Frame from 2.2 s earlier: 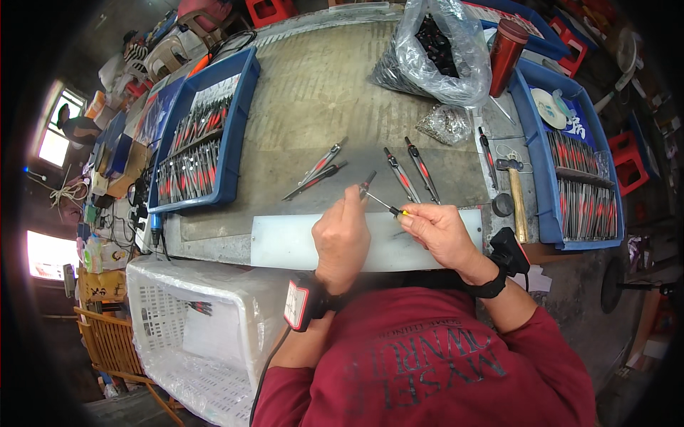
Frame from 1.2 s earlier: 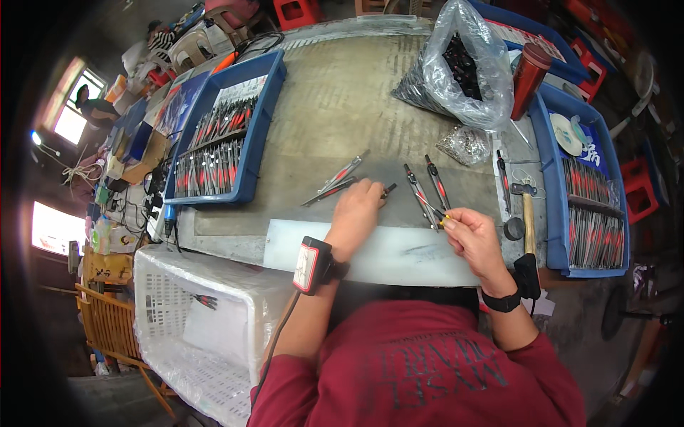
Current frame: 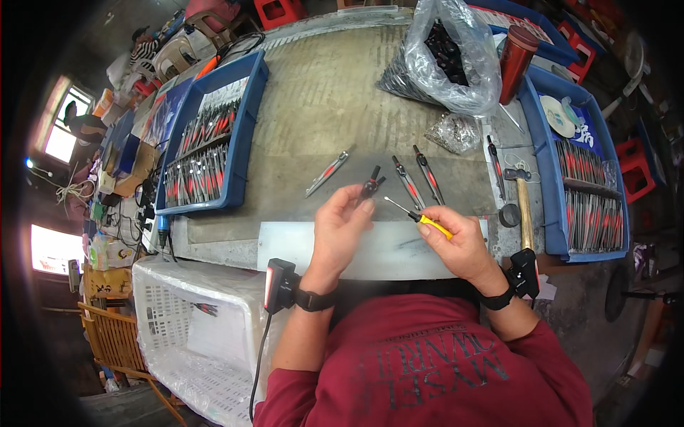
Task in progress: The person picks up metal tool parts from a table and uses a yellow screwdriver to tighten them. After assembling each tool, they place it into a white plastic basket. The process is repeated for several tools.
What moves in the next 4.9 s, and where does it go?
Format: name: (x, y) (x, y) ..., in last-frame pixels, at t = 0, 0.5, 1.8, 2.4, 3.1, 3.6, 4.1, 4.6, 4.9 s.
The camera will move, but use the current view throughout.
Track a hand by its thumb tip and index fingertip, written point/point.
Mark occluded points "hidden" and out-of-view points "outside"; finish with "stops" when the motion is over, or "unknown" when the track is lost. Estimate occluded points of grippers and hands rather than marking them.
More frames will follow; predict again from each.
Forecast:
yellow-handled screwdriver: (419, 219) (420, 222) (408, 225) (417, 224) (412, 222) (413, 217) (437, 211) (433, 214) (431, 216)
metal drawing compass with red insert: (361, 196) (372, 200) (375, 207) (381, 202) (386, 202) (378, 196) (354, 180) (350, 192) (350, 192)
left hand: (369, 201)/(370, 187) (380, 209)/(376, 196) (372, 211)/(372, 198) (380, 208)/(373, 195) (376, 209)/(375, 193) (372, 205)/(369, 193) (352, 184)/(347, 175) (335, 166)/(330, 162) (336, 164)/(333, 160)
right hand: (423, 229)/(422, 218) (421, 232)/(423, 218) (416, 231)/(406, 236) (418, 233)/(420, 222) (414, 232)/(409, 229) (420, 219)/(412, 222) (440, 217)/(433, 217) (435, 222)/(429, 219) (433, 226)/(429, 219)

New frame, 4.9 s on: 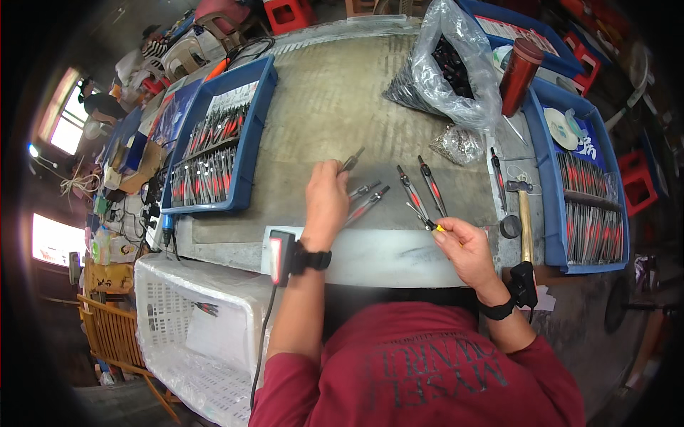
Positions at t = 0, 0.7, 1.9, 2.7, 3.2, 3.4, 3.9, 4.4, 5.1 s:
yellow-handled screwdriver: (433, 225) (424, 237) (415, 240) (428, 232) (424, 237) (424, 237) (417, 235) (419, 237) (455, 222)
metal drawing compass with red insert: (343, 171) (379, 211) (386, 222) (381, 210) (390, 214) (392, 215) (393, 212) (390, 208) (340, 184)
left hand: (342, 172)/(339, 168) (382, 219)/(379, 212) (380, 226)/(379, 207) (382, 214)/(376, 199) (387, 222)/(385, 211) (390, 223)/(386, 213) (383, 219)/(383, 205) (378, 216)/(381, 200) (348, 184)/(345, 174)
right hand: (435, 235)/(431, 229) (427, 245)/(426, 235) (420, 249)/(412, 253) (430, 242)/(430, 233) (423, 247)/(426, 235) (424, 246)/(426, 236) (423, 241)/(416, 245) (427, 235)/(415, 248) (459, 226)/(450, 228)

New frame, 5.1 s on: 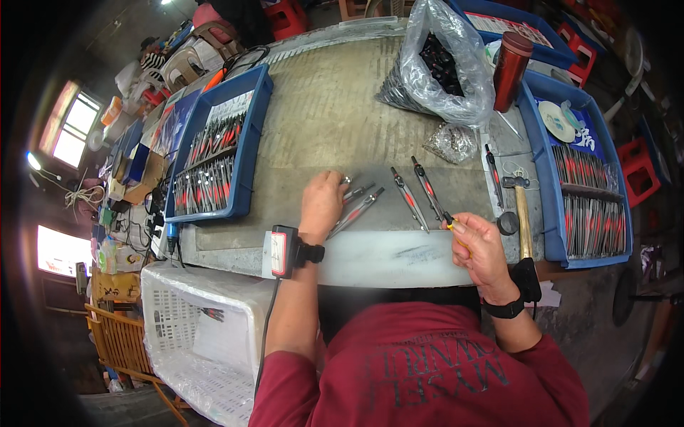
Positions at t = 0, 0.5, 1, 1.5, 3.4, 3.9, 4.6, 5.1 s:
yellow-handled screwdriver: (449, 221) (454, 217) (458, 218) (433, 234) (431, 233) (425, 239) (417, 240) (438, 230)
metal drawing compass with red insert: (409, 197) (409, 198) (398, 191) (382, 206) (380, 214) (388, 217) (386, 213) (339, 188)
left hand: (344, 187)/(341, 178) (407, 198)/(389, 197) (397, 190)/(393, 182) (388, 213)/(389, 199) (385, 218)/(379, 208) (391, 226)/(388, 217) (380, 221)/(379, 205) (355, 201)/(349, 187)
right hand: (453, 225)/(444, 227) (458, 223)/(450, 222) (461, 225)/(452, 224) (436, 243)/(438, 232) (431, 242)/(432, 234) (426, 249)/(428, 239) (424, 239)/(413, 253) (442, 232)/(432, 240)

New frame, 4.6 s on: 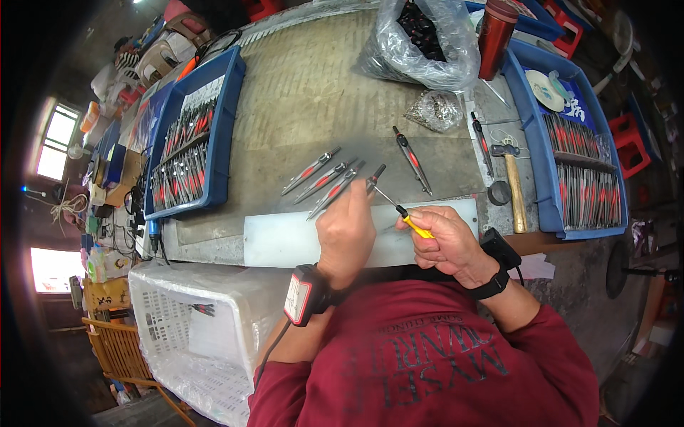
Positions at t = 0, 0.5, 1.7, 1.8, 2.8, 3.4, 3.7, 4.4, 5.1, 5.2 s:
yellow-handled screwdriver: (404, 215) (425, 203) (459, 190) (459, 189) (420, 213) (411, 219) (413, 221) (405, 225) (416, 212) (418, 215)
metal drawing compass with red insert: (369, 187) (316, 165) (296, 167) stops
metal drawing compass with red insert: (413, 160) (413, 160) (413, 161) (406, 159) (368, 193) (369, 202) (370, 204) (368, 204) (359, 193) (360, 193)
left hand: (363, 197)/(360, 179) (335, 177)/(327, 163) (413, 157)/(393, 161) (408, 157)/(394, 160) (375, 198)/(377, 193) (381, 208)/(379, 196) (380, 209)/(377, 198) (370, 209)/(366, 194) (365, 199)/(360, 184) (365, 199)/(360, 185)
right hand: (412, 213)/(401, 229) (431, 205)/(420, 213) (460, 200)/(452, 201) (460, 201)/(453, 201) (424, 223)/(426, 212) (418, 229)/(420, 217) (419, 231)/(421, 219) (413, 226)/(403, 239) (422, 221)/(415, 220) (421, 222)/(418, 215)

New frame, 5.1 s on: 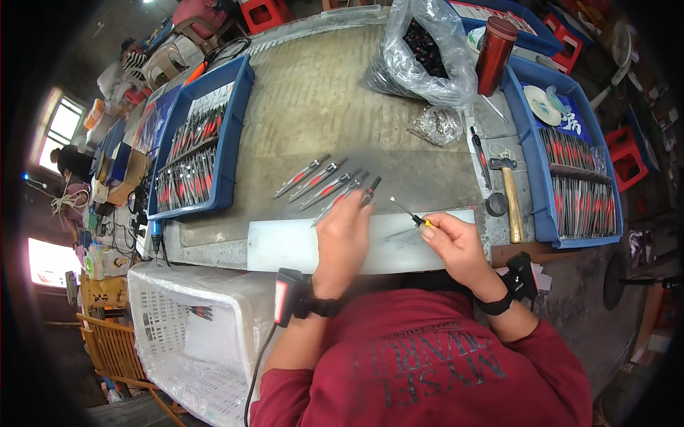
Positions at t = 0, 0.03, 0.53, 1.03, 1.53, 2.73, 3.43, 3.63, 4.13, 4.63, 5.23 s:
yellow-handled screwdriver: (418, 220) (419, 222) (413, 228) (406, 228) (405, 226) (511, 161) (515, 169) stops
metal drawing compass with red insert: (364, 201) (365, 201) (374, 210) (376, 206) (370, 202) (371, 224) (392, 222) (393, 221) (397, 227) (392, 229) (387, 230)
left hand: (368, 208)/(365, 193) (369, 208)/(364, 194) (380, 215)/(374, 203) (374, 213)/(373, 204) (368, 211)/(367, 194) (377, 228)/(374, 210) (395, 218)/(390, 195) (392, 219)/(390, 200) (400, 229)/(397, 242) (394, 239)/(397, 242) (388, 244)/(405, 236)
right hand: (422, 229)/(416, 229) (422, 230)/(418, 225) (414, 236)/(415, 228) (409, 234)/(401, 240) (412, 230)/(405, 244) (511, 174)/(521, 158) (409, 242)/(409, 241) (405, 244)/(405, 246) (409, 243)/(410, 249) (410, 245)/(413, 249) (405, 254)/(400, 256)

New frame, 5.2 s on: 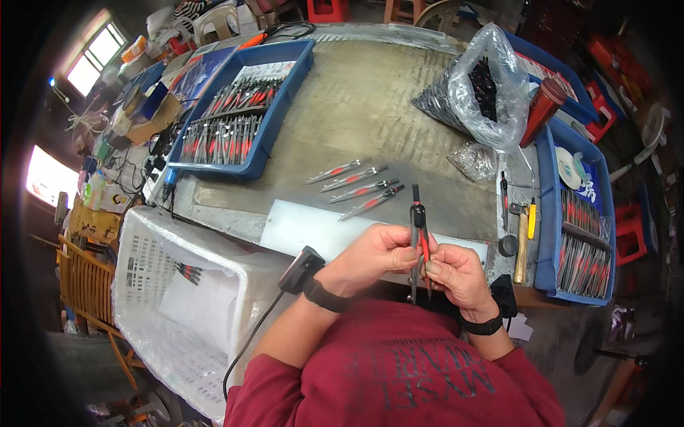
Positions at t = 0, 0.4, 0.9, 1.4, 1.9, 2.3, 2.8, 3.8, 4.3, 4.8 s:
metal drawing compass with red insert: (338, 171) (338, 171) (338, 171) (338, 171) (338, 171) (338, 171) (338, 171) (338, 171) (338, 171) (335, 157)
metal drawing compass with red insert: (419, 240) (446, 228) (438, 213) (145, 245) (177, 272) (200, 281) (202, 279) hidden hidden hidden
left hand: (422, 252)/(433, 250) (446, 248)/(452, 247) (445, 212)/(428, 220) (150, 244)/(155, 252) (179, 272)/(183, 278) (199, 279)/(202, 284) (201, 279)/(201, 283) (156, 206)/(154, 203) (332, 179)/(332, 168) (327, 165)/(325, 160)
right hand: (429, 266)/(422, 268) (444, 261)/(436, 254) (457, 228)/(445, 214) (306, 267)/(292, 252) (237, 284)/(224, 273) (234, 299)/(218, 288) (239, 302)/(222, 293) (234, 319)/(220, 306) (326, 266)/(319, 242) (343, 235)/(341, 213)

